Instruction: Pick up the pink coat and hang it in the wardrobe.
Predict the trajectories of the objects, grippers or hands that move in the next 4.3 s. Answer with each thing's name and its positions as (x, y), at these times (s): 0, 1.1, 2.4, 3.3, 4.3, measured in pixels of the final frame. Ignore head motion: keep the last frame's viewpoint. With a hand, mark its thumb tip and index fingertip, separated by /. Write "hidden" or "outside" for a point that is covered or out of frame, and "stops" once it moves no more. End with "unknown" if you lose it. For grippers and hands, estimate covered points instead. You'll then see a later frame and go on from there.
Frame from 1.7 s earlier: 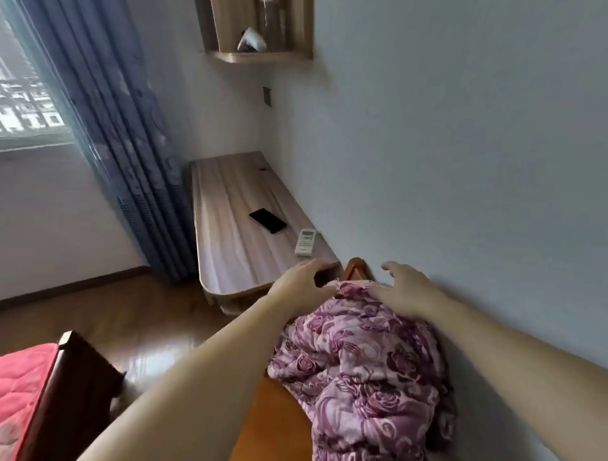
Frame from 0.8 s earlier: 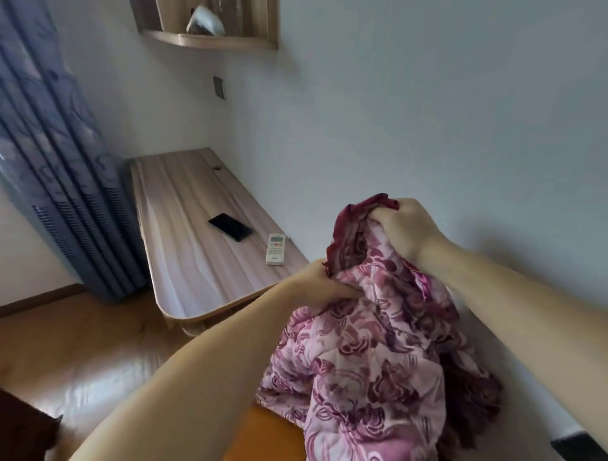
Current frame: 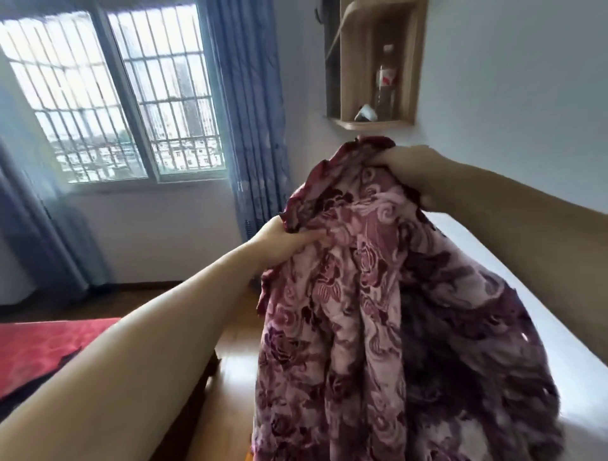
pink floral coat: (380, 318) (9, 338) outside outside hidden
left hand: (328, 231)/(322, 224) (6, 279)/(12, 272) outside unknown
right hand: (357, 163)/(361, 171) (32, 180)/(13, 178) outside outside unknown

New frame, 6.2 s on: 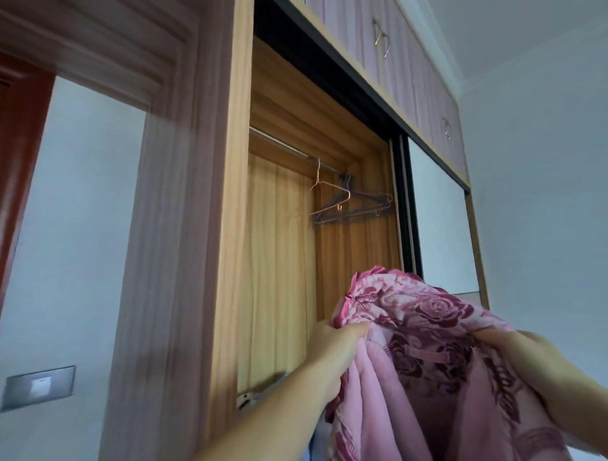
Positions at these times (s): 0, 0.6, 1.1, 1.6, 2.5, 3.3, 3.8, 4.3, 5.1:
pink floral coat: (427, 371) (363, 301) (315, 282) (306, 264) (308, 253) (334, 311) (392, 379) outside outside
pink wire hanger: (322, 196) (322, 196) (322, 196) (322, 196) (327, 188) (390, 283) (473, 390) (455, 347) outside
left hand: (367, 330)/(364, 328) (326, 267)/(320, 261) (291, 245)/(292, 244) (292, 226)/(287, 226) (303, 226)/(301, 229) (327, 249)/(327, 250) (386, 288)/(371, 281) (426, 367)/(386, 379) outside
right hand: (476, 334)/(471, 336) (387, 275)/(381, 277) (334, 257)/(332, 261) (322, 215)/(326, 206) (336, 208)/(342, 192) (360, 236)/(365, 249) (414, 329)/(409, 308) (484, 405)/(479, 400) outside

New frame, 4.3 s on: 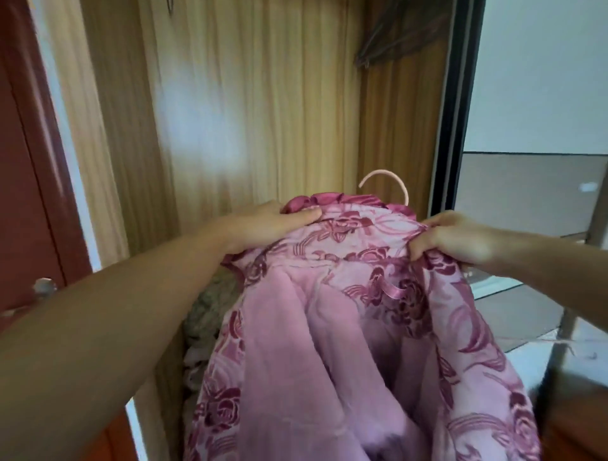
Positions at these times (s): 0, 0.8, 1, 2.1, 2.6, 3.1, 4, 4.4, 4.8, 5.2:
pink floral coat: (351, 333) outside outside (342, 455) outside outside outside outside outside outside
pink wire hanger: (404, 198) (559, 448) (596, 456) (398, 350) (433, 368) (449, 412) outside outside outside (417, 387)
left hand: (326, 211)/(312, 226) (393, 391)/(381, 362) (399, 365)/(390, 354) (355, 284)/(351, 279) (271, 378)/(248, 377) (327, 378)/(304, 371) (320, 367)/(315, 355) (348, 391)/(334, 383) (362, 400)/(352, 381) (363, 344)/(358, 333)
right hand: (410, 263)/(409, 259) (466, 363)/(471, 359) (492, 364)/(491, 356) (374, 362)/(385, 374) (387, 348)/(400, 351) (419, 364)/(415, 395) (380, 411)/(400, 457) (362, 387)/(384, 418) (384, 390)/(399, 416) outside

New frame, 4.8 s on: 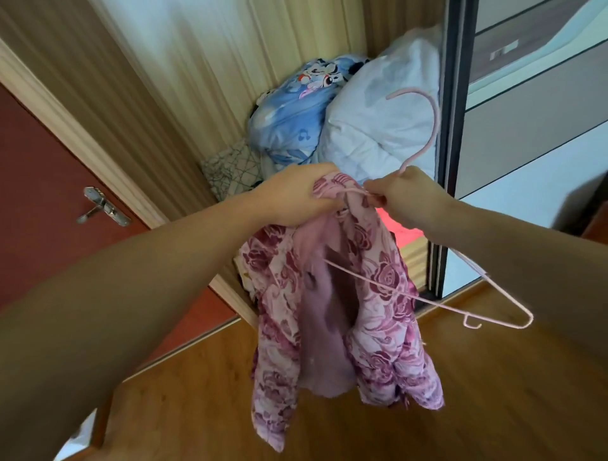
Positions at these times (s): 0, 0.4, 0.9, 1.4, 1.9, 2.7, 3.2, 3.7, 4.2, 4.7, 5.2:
pink floral coat: (333, 304) (324, 278) (295, 268) (304, 305) (318, 290) (347, 256) (377, 264) (463, 165) (455, 59) outside outside
pink wire hanger: (399, 242) (393, 172) (346, 143) (272, 197) (310, 163) (329, 115) (366, 132) (396, 21) outside outside outside
left hand: (344, 201)/(336, 189) (337, 147)/(332, 140) (269, 131)/(271, 106) (211, 188)/(204, 177) (251, 146)/(242, 148) (244, 99)/(250, 105) (256, 154)/(246, 155) (356, 7)/(356, 41) outside outside outside
right hand: (364, 187)/(376, 203) (374, 262)/(375, 248) (382, 232)/(388, 234) (420, 150)/(440, 156) (391, 90)/(388, 94) (262, 78)/(321, 101) (313, 87)/(345, 125) outside outside unknown

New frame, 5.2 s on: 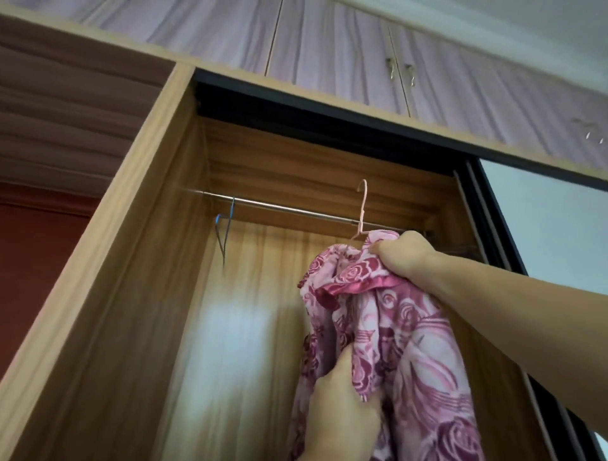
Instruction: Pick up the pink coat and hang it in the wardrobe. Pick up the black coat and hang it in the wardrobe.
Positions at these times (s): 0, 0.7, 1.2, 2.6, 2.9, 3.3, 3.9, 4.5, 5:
pink floral coat: (385, 347) (308, 306) (276, 294) (287, 295) (283, 309) (290, 322) (267, 406) (267, 406) hidden
pink wire hanger: (361, 228) (305, 230) (280, 222) (273, 230) (274, 232) (273, 233) (273, 233) hidden hidden
left hand: (381, 383)/(370, 331) (308, 329)/(308, 305) (273, 304)/(273, 290) (292, 307)/(287, 291) (288, 312)/(269, 285) (291, 320)/(275, 296) outside/(302, 412) unknown
right hand: (373, 244)/(383, 250) (316, 238)/(317, 244) (279, 231)/(282, 234) (281, 237)/(292, 233) (284, 248)/(291, 240) (303, 292)/(321, 276) (346, 411)/(381, 384) unknown

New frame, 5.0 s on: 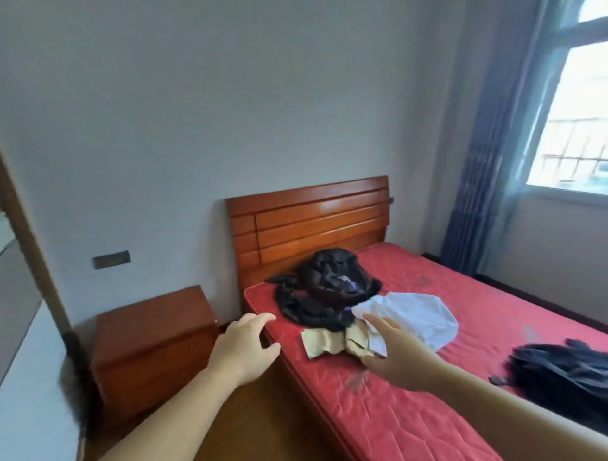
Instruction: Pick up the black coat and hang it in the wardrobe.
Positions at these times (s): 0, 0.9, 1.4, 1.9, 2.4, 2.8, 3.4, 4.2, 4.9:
black coat with gray lining: (562, 380) (562, 380) (562, 380) (562, 380) (562, 380) (562, 380) (562, 380) outside outside
left hand: (281, 338)/(278, 311) outside outside outside outside outside outside outside outside
right hand: (362, 354)/(362, 310) outside outside outside outside outside outside outside outside

